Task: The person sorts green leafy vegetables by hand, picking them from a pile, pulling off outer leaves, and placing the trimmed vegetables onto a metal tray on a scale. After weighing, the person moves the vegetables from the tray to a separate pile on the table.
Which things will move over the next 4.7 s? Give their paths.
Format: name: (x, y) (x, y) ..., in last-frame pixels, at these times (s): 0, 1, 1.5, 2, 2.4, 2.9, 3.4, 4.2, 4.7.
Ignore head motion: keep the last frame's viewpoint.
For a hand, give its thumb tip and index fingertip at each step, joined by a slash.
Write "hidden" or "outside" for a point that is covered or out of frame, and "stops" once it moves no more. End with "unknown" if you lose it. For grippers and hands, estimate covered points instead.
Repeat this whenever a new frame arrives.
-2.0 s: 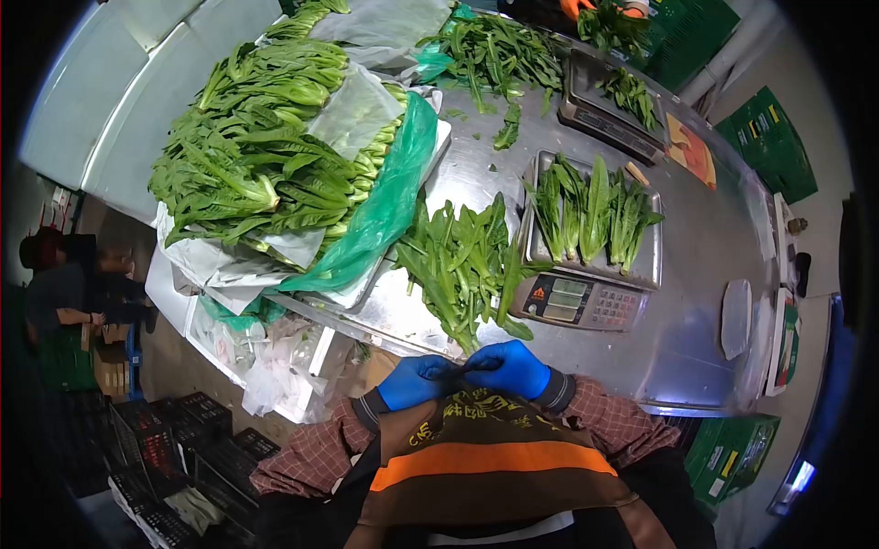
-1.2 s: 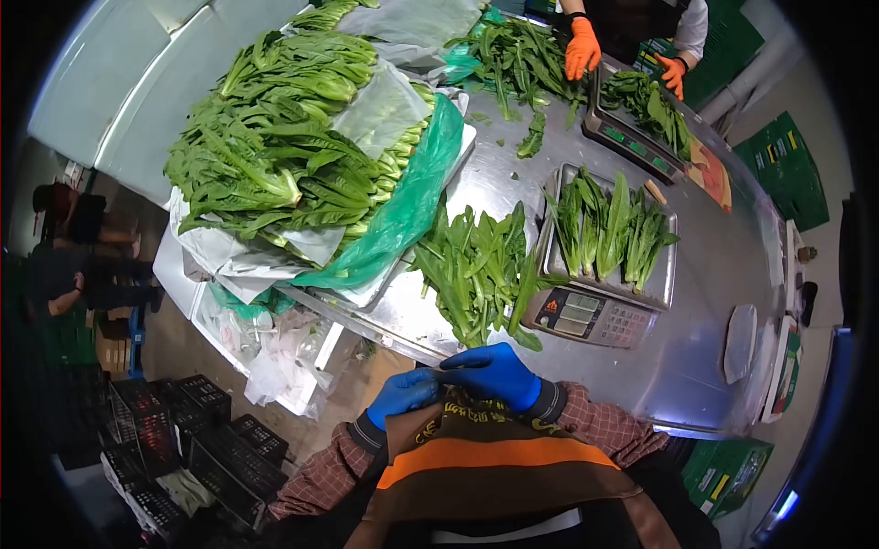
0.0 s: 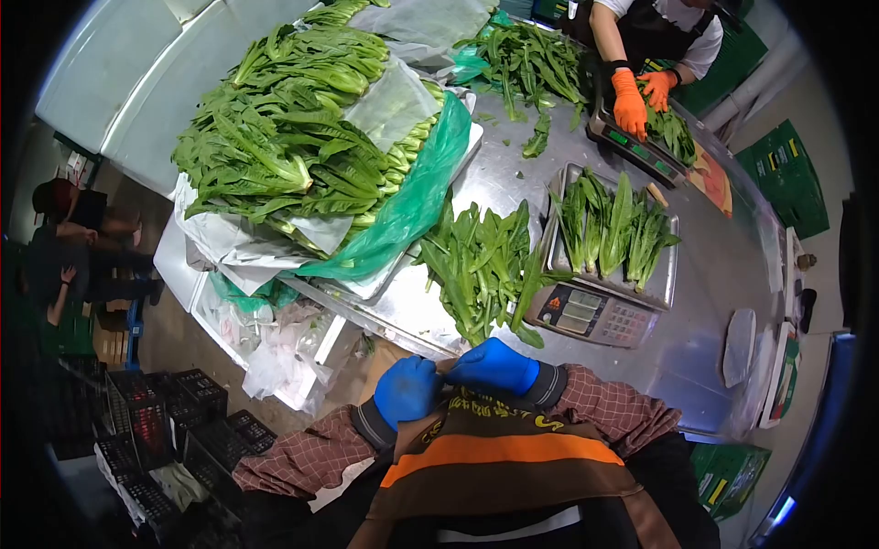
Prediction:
left hand: (445, 389)/(433, 381) (443, 409)/(448, 392) (463, 379)/(458, 359) (459, 383)/(459, 374) (455, 386)/(460, 374) (454, 388)/(459, 376) (453, 387)/(455, 374) (452, 386)/(458, 376) (456, 377)/(450, 376)
right hand: (450, 377)/(446, 376) (487, 378)/(483, 368) (464, 368)/(465, 362) (467, 362)/(470, 366) (470, 359)/(470, 365) (469, 358)/(470, 367) (470, 357)/(475, 369) (465, 361)/(468, 369) (462, 370)/(465, 369)

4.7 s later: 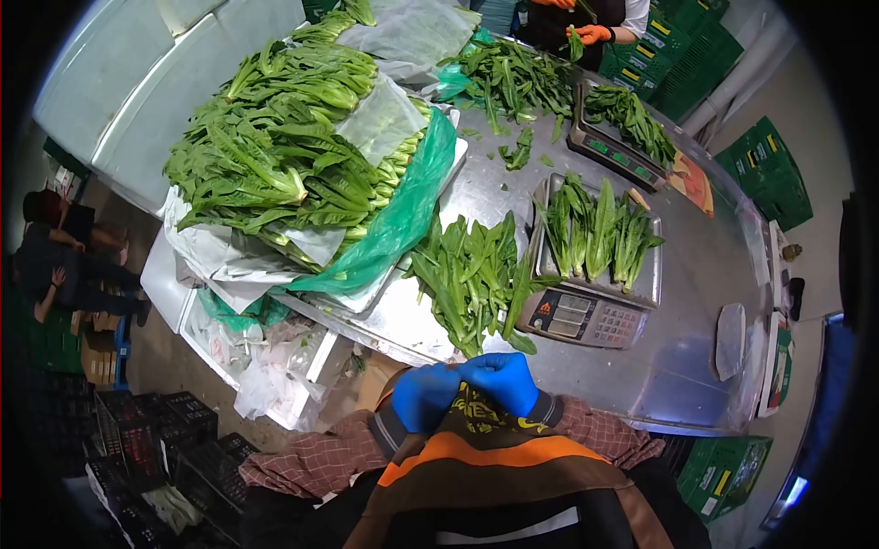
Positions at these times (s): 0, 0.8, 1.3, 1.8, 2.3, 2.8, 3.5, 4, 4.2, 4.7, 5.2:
left hand: (454, 383)/(448, 381) (429, 414)/(429, 411) (448, 407)/(463, 392) (508, 396)/(518, 383) (482, 420)/(485, 399) (469, 420)/(470, 399) (472, 406)/(472, 397) (464, 389)/(465, 379) (459, 400)/(463, 387) (450, 413)/(456, 394) (458, 416)/(472, 401)
right hand: (460, 374)/(463, 374) (480, 413)/(476, 395) (515, 395)/(496, 382) (526, 387)/(522, 370) (573, 388)/(573, 377) (565, 397)/(559, 373) (588, 489)/(592, 487) (497, 393)/(487, 365) (504, 398)/(497, 385) (527, 410)/(515, 401) (540, 399)/(531, 378)

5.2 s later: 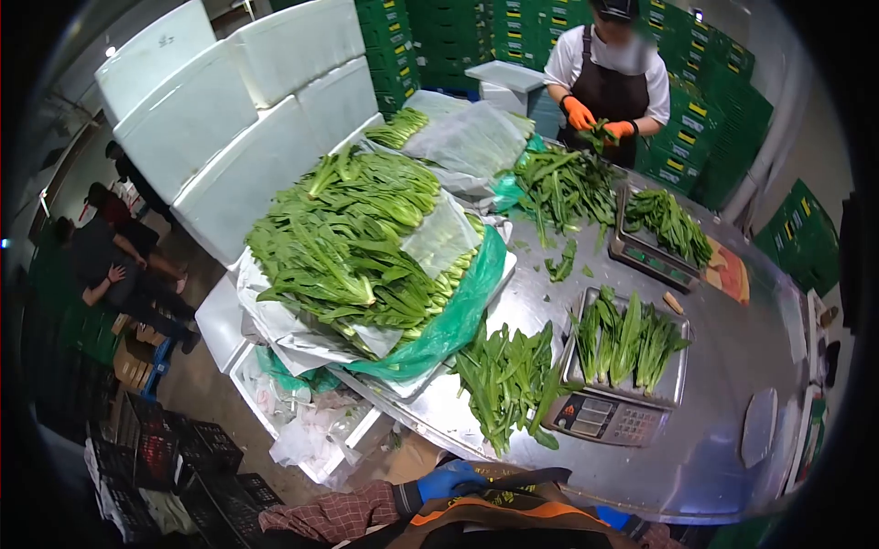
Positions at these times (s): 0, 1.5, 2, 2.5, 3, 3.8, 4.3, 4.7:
green lettuce head: (391, 261) (390, 249) (429, 268) (483, 325) (467, 338) (485, 337) (464, 335) (486, 335)
left hand: (474, 492)/(488, 482) (404, 323)/(408, 305) (465, 305)/(471, 290) (494, 382)/(488, 356) (470, 376)/(482, 360) (493, 380)/(493, 357) (481, 370)/(479, 354) (484, 371)/(489, 355)
right hand: (550, 487)/(545, 468) (437, 282)/(433, 241) (473, 329)/(482, 302) (492, 396)/(501, 391) (516, 406)/(523, 405) (498, 395)/(511, 393) (508, 409)/(519, 404) (503, 395)/(505, 384)

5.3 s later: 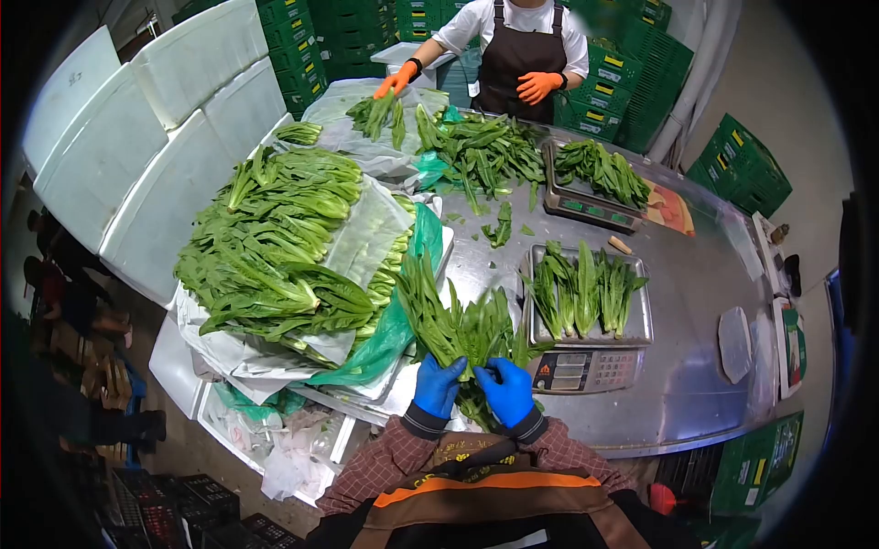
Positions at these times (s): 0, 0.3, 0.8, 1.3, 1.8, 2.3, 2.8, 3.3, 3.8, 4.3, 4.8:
green lettuce head: (431, 318) (414, 317) (447, 311) (435, 308) (445, 314) (457, 308) (473, 325) (564, 283) (561, 290) stops
left hand: (463, 360)/(455, 337) (447, 352)/(438, 331) (459, 358)/(458, 333) (454, 353)/(448, 334) (451, 356)/(437, 337) (488, 353)/(469, 332) (504, 343)/(489, 333) (572, 308)/(560, 290) (474, 317)/(468, 310) (494, 348)/(497, 341) (552, 319)/(555, 313)
right hand: (475, 373)/(487, 366) (489, 381)/(497, 379) (469, 371)/(473, 362) (493, 385)/(501, 370) (471, 380)/(477, 354) (497, 379)/(503, 354) (532, 356)/(538, 351) (597, 376)/(606, 371) (593, 239)/(591, 231) (569, 211)/(560, 203) (570, 305)/(575, 306)

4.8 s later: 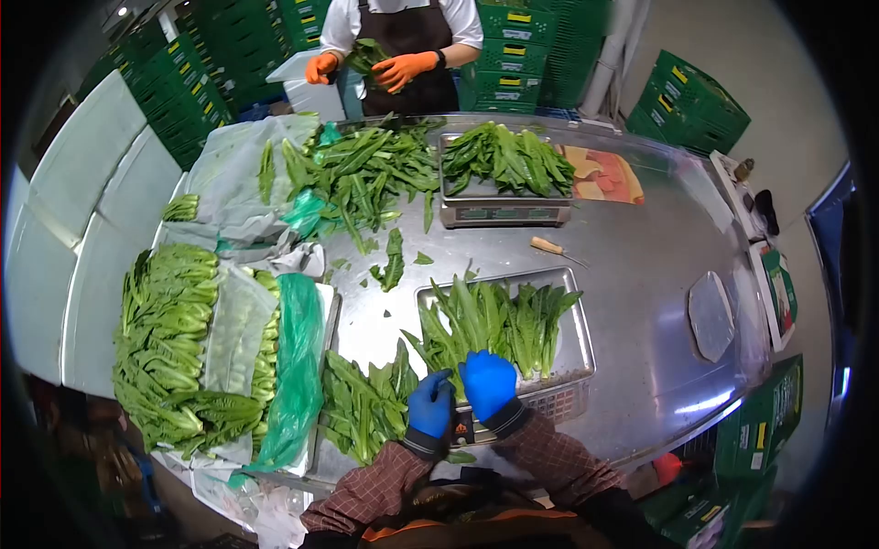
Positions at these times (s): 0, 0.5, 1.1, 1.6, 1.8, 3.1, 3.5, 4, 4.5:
long green lettuce leaf: hidden (439, 360) (358, 403) (373, 356) stops
left hand: (447, 387)/(451, 376) (463, 385)/(467, 378) (471, 377)/(470, 376) outside/(433, 542) outside outside outside (179, 446)/(162, 425) (170, 436)/(161, 419)
right hand: (466, 367)/(473, 367) (475, 374)/(485, 364) (449, 444)/(449, 424) (514, 527)/(508, 521) (526, 529)/(522, 526) outside outside (245, 432)/(222, 387) (270, 423)/(254, 380)

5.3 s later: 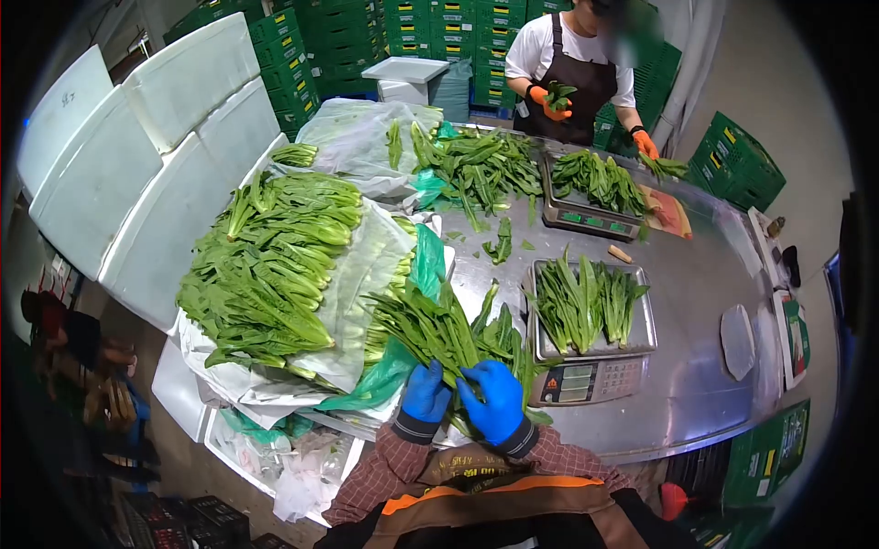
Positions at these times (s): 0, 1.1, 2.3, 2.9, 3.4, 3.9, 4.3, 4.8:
green lettuce head: (433, 329) (425, 347) (445, 348) (438, 340) (431, 346) (425, 351) (438, 351) (419, 352)
left hand: (432, 360)/(443, 340) (446, 376)/(442, 350) (459, 377)/(457, 352) (458, 366)/(454, 347) (452, 370)/(449, 346) (459, 392)/(467, 363) (457, 391)/(463, 357) (438, 374)/(448, 349)
right hand: (461, 384)/(468, 371) (463, 379)/(467, 368) (485, 392)/(490, 389) (478, 395)/(484, 388) (493, 403)/(497, 385) (475, 407)/(479, 385) (463, 408)/(470, 391) (502, 395)/(508, 383)

